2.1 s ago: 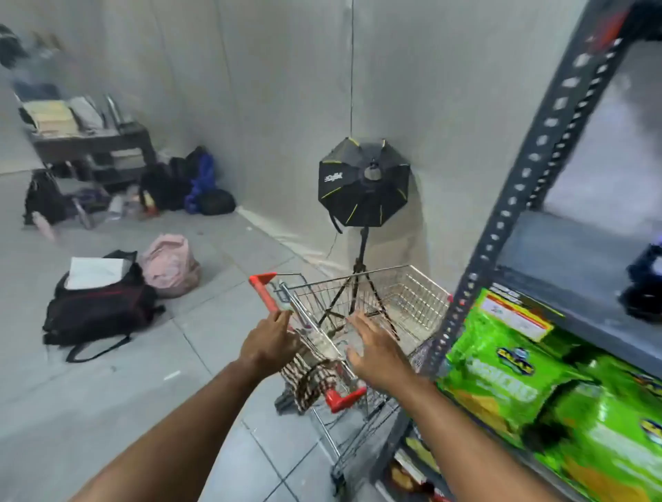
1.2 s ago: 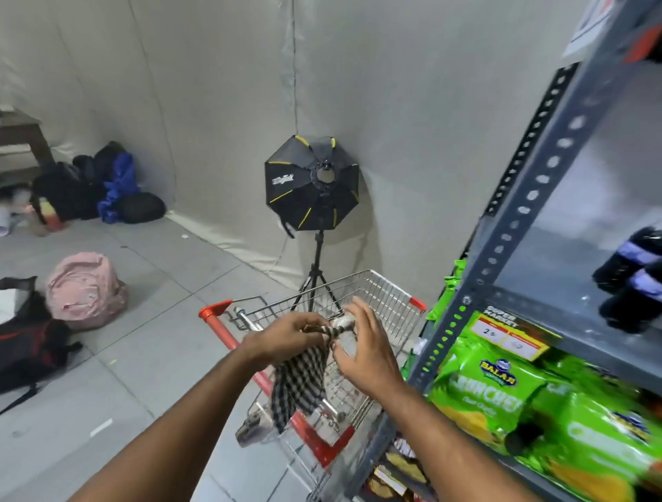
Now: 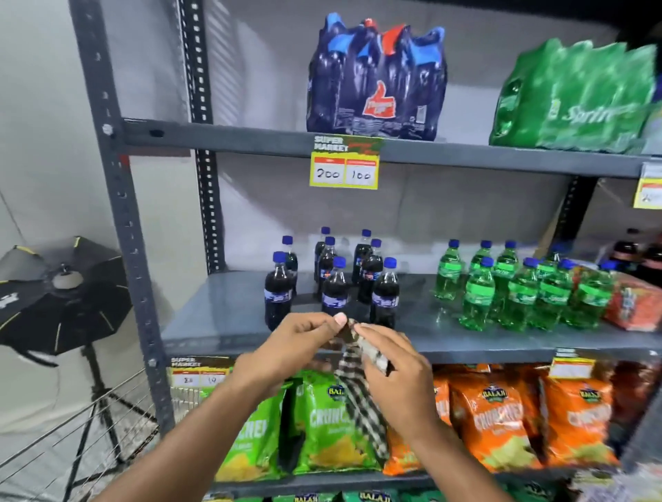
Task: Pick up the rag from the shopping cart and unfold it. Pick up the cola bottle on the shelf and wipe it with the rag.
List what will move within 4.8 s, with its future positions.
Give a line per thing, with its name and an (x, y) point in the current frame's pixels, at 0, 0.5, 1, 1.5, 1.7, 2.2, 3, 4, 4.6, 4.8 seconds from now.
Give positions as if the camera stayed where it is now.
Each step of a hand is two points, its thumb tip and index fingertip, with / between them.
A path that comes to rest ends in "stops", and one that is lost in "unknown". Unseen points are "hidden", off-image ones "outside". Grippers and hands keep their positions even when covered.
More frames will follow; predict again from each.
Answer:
black-and-white checkered rag: (362, 391) (428, 399) (412, 349) (374, 282) (351, 282) (396, 322) (388, 306) (389, 377) (370, 317) (386, 364)
small cola bottle with blue cap: (334, 293) (338, 298) (345, 291) (354, 296) (350, 300) (341, 289) (339, 278) (334, 271) (339, 270) (340, 274)
left hand: (345, 318)/(347, 336) (346, 266)/(342, 263) (356, 249)/(356, 256) (359, 244)/(365, 258) (358, 246)/(358, 261) (348, 239)/(353, 255) (349, 232)/(353, 245) (336, 218)/(344, 235) (325, 215)/(349, 229) (335, 217)/(353, 232)
right hand: (367, 355)/(359, 326) (419, 370)/(416, 337) (404, 318)/(398, 287) (393, 277)/(359, 252) (377, 286)/(344, 270) (360, 350)/(335, 355) (361, 332)/(334, 335) (382, 332)/(339, 327) (383, 297)/(348, 286) (392, 335)/(352, 325)

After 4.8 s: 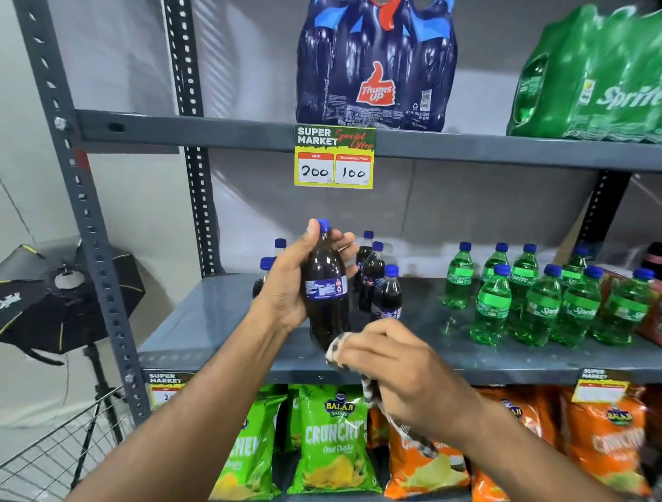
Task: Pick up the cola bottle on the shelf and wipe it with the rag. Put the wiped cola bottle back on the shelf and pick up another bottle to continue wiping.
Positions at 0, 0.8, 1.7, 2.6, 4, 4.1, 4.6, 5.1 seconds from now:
black-and-white checkered rag: (378, 398) (383, 339) (358, 377) (358, 400) (481, 383) (489, 383) (504, 385) (486, 338)
small cola bottle with blue cap: (326, 289) (348, 314) (330, 292) (323, 296) stops
small cola bottle with blue cap: (387, 299) (387, 299) (387, 299) (387, 299) (387, 299) (393, 308) (404, 309) (427, 309)
left hand: (321, 223)/(343, 239) (357, 239)/(374, 258) (329, 228)/(349, 243) (327, 241)/(347, 255) (395, 272)/(380, 251) (398, 275)/(391, 261) (412, 271)/(411, 275) (424, 251)/(434, 267)
right hand: (386, 362)/(338, 350) (391, 297)/(354, 277) (373, 358)/(331, 334) (372, 376)/(332, 353) (480, 346)/(468, 317) (491, 349)/(477, 319) (504, 351)/(493, 322) (484, 304)/(469, 277)

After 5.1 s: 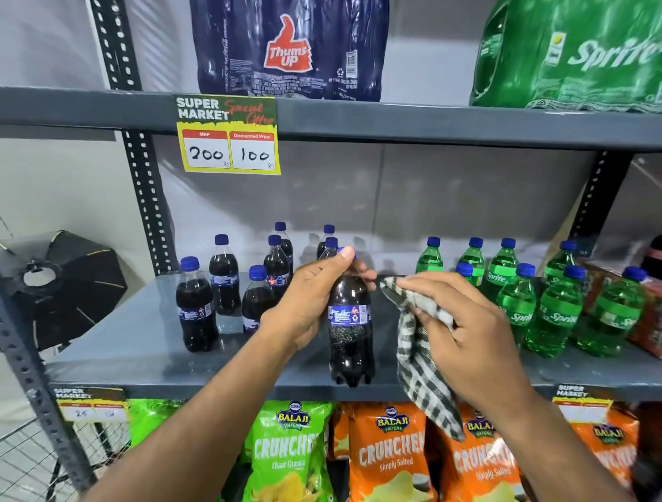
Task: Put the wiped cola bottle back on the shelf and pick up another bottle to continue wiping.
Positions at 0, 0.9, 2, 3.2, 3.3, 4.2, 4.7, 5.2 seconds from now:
black-and-white checkered rag: (419, 357) (403, 420) (369, 428) (376, 422) (388, 347) (366, 368) (351, 473) (418, 354)
small cola bottle with blue cap: (350, 321) (337, 318) (330, 356) (324, 324) (329, 327) (321, 325) (313, 322) (332, 307)
left hand: (354, 250)/(369, 269) (348, 246)/(356, 269) (359, 267)/(354, 289) (337, 252)/(345, 273) (341, 255)/(352, 275) (316, 235)/(347, 262) (303, 238)/(329, 261) (328, 227)/(355, 247)
right hand: (423, 314)/(401, 282) (413, 365)/(354, 341) (353, 350)/(329, 338) (393, 358)/(326, 339) (395, 302)/(345, 274) (382, 309)/(328, 282) (362, 437)/(305, 419) (365, 395)/(319, 369)

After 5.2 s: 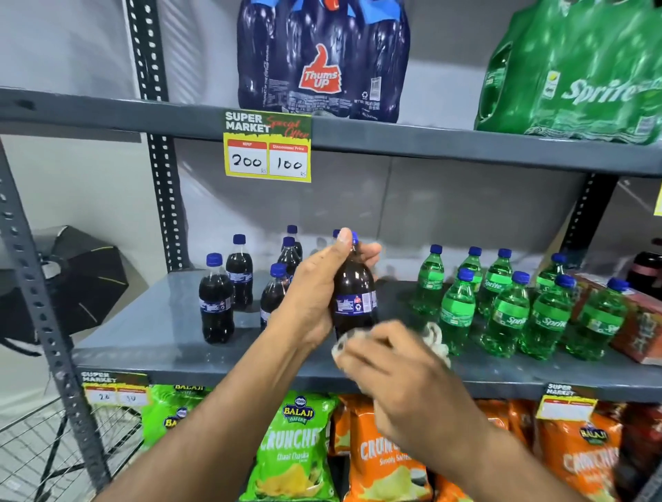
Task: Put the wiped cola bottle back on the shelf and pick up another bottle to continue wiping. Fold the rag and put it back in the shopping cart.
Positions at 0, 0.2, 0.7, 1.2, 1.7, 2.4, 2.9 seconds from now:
black-and-white checkered rag: (429, 342) (379, 435) (431, 430) (443, 430) (412, 423) outside outside
small cola bottle with blue cap: (354, 300) (344, 295) (354, 307) (354, 316) (361, 306) hidden hidden
left hand: (353, 230)/(374, 248) (339, 223)/(363, 243) (358, 260)/(371, 268) (360, 271)/(372, 275) (374, 345)/(362, 340) outside outside
right hand: (383, 376)/(342, 354) (401, 427)/(354, 407) (454, 408)/(406, 377) (468, 415)/(424, 379) (391, 384)/(395, 358) (70, 479)/(48, 482) outside

